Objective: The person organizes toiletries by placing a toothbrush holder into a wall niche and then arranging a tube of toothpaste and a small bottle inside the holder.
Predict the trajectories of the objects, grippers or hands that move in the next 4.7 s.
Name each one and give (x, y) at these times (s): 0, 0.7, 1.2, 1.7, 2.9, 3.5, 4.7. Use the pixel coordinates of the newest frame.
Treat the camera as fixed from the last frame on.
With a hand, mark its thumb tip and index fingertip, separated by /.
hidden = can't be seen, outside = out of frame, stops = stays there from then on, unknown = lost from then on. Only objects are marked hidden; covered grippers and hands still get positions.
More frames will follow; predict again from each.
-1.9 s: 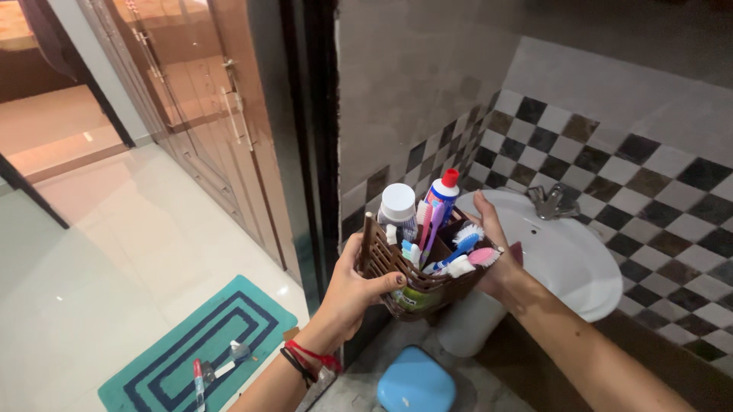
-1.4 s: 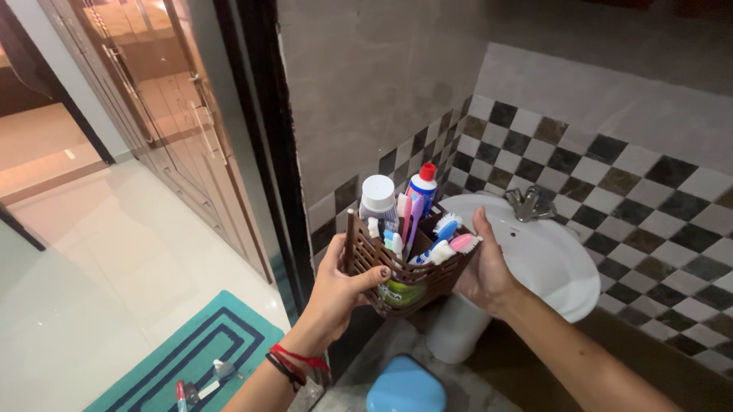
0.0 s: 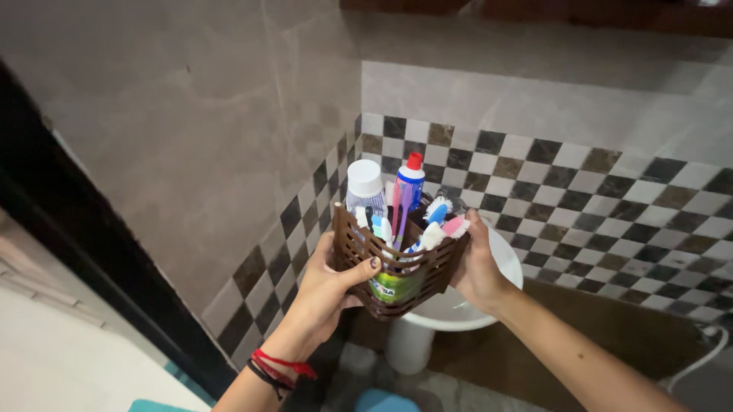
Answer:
brown slotted toothbrush holder: (397, 260) (417, 254) (428, 246) (438, 231) (501, 190) (532, 164) (573, 121)
white toothpaste tube: (366, 201) (389, 193) (403, 180) (414, 154) (491, 92) (525, 66) (575, 4)
left hand: (376, 260)/(358, 229) (396, 250)/(380, 227) (407, 239)/(396, 217) (415, 216)/(403, 195) (487, 159)/(467, 152) (503, 118)/(505, 128) (540, 142)/(526, 80)
right hand: (473, 208)/(421, 225) (501, 206)/(437, 213) (526, 205)/(460, 204) (548, 191)/(477, 194) (643, 138)/(554, 128) (697, 108)/(598, 106) outside/(672, 43)

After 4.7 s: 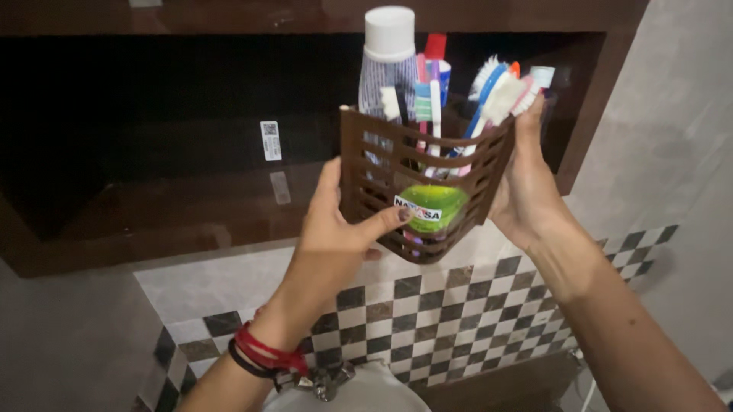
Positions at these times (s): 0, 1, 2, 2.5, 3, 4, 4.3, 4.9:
brown slotted toothbrush holder: (423, 183) (410, 193) (461, 186) (474, 184) (469, 178) (475, 172) (473, 179) (468, 187)
white toothpaste tube: (385, 87) (375, 100) (437, 95) (454, 97) (448, 91) (451, 85) (447, 85) (442, 89)
left hand: (404, 211)/(369, 155) (405, 210)/(371, 174) (454, 212)/(418, 181) (465, 212)/(426, 189) (462, 209)/(418, 183) (434, 121)/(414, 109) (434, 104)/(424, 79) (423, 95)/(427, 78)
right hand: (540, 99)/(465, 106) (513, 105)/(447, 126) (564, 123)/(509, 144) (574, 130)/(521, 141) (563, 125)/(516, 140) (565, 134)/(517, 144) (559, 141)/(519, 154) (601, 57)/(609, 49)

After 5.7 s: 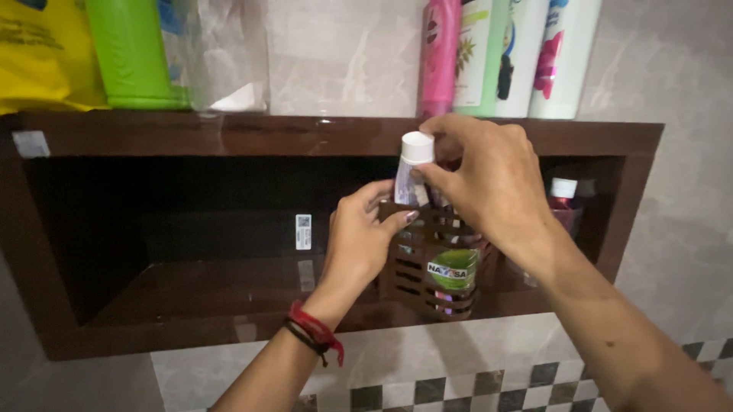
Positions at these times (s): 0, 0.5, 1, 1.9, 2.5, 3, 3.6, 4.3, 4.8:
brown slotted toothbrush holder: (433, 259) (442, 268) (470, 273) (470, 273) (470, 273) (470, 273) (470, 273) (424, 260) (427, 263)
white toothpaste tube: (411, 183) (411, 176) (400, 158) (307, 216) (289, 271) (295, 283) (314, 289) (353, 292) (361, 297)
left hand: (411, 216)/(401, 187) (404, 204)/(402, 177) (396, 176)/(399, 164) (235, 200)/(213, 181) (266, 222)/(261, 199) (292, 239)/(289, 226) (321, 250)/(331, 246) (362, 259)/(370, 259) (368, 266)/(378, 265)
right hand: (417, 162)/(425, 126) (411, 152)/(422, 106) (394, 131)/(401, 72) (364, 245)/(361, 211) (311, 305)/(292, 308) (312, 283)/(286, 294) (391, 272)/(418, 246) (443, 271)/(491, 222) (446, 274)/(487, 226)

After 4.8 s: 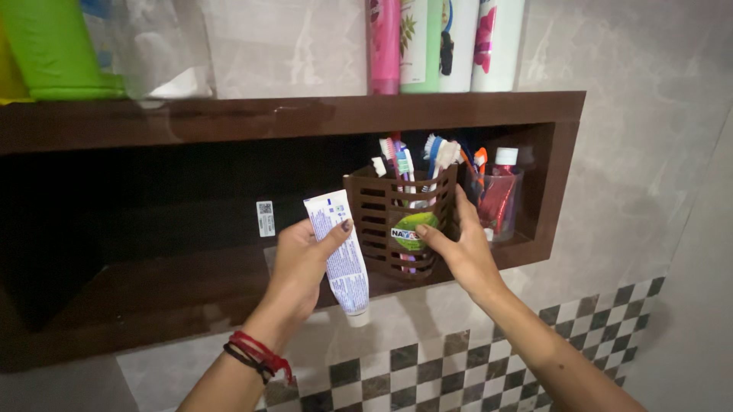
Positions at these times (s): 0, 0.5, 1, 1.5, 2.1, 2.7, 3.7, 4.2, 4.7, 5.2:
brown slotted toothbrush holder: (402, 221) (401, 221) (401, 215) (408, 209) (413, 207) (410, 208) (383, 162) stops
white toothpaste tube: (341, 256) (345, 258) (348, 255) (360, 250) (367, 246) (366, 247) (344, 248) (326, 260) (301, 261) (261, 246)
left hand: (347, 226)/(356, 226) (351, 227)/(359, 225) (354, 222)/(361, 221) (365, 216)/(371, 215) (371, 210)/(378, 210) (372, 210)/(376, 208) (346, 213)/(352, 214) (326, 227)/(334, 226) (279, 213)/(303, 213) (229, 184)/(259, 195)
right hand: (419, 229)/(456, 183) (420, 230)/(457, 186) (424, 226)/(455, 195) (432, 218)/(455, 192) (437, 213)/(459, 186) (432, 213)/(455, 189) (418, 223)/(434, 199) (344, 258)/(344, 253) (311, 255)/(308, 256) (262, 260)/(244, 285)

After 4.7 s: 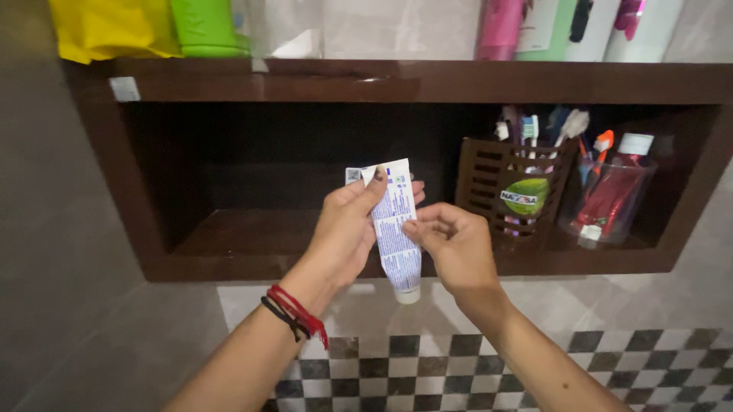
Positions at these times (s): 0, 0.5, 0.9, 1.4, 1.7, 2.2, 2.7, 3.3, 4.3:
white toothpaste tube: (395, 229) (355, 202) (327, 174) (309, 132) (304, 135) (302, 133) (305, 131) (302, 136) (286, 133)
left hand: (380, 174)/(404, 177) (334, 137)/(361, 151) (311, 119)/(336, 119) (272, 145)/(290, 152) (284, 150)/(291, 150) (290, 174)/(290, 156) (282, 164)/(283, 153) (285, 181)/(287, 157) (277, 190)/(277, 169)
right hand: (407, 224)/(403, 224) (356, 220)/(336, 241) (334, 198)/(323, 196) (315, 150)/(308, 149) (312, 153)/(304, 150) (311, 152)/(301, 150) (313, 187)/(321, 156) (309, 187)/(312, 169) (305, 193)/(308, 171)

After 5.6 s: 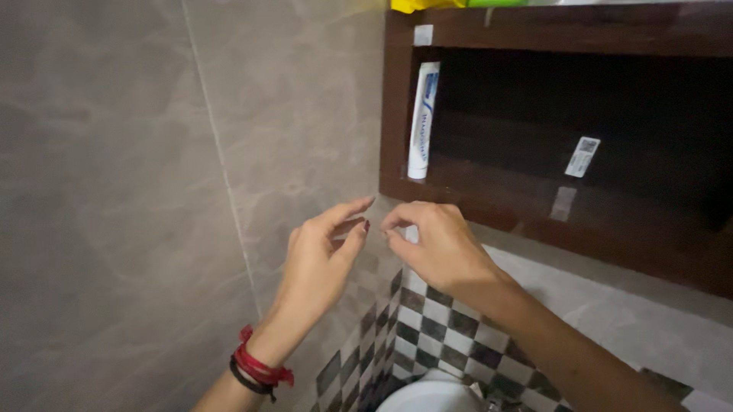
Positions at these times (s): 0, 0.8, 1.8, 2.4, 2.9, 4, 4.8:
left hand: (361, 226)/(368, 197) (352, 248)/(357, 224) (256, 230)/(258, 182) (89, 245)/(70, 174) (81, 273)/(70, 200) outside outside
right hand: (390, 236)/(384, 225) (368, 249)/(364, 230) (277, 211)/(263, 189) (114, 235)/(88, 173) (122, 253)/(86, 196) outside outside

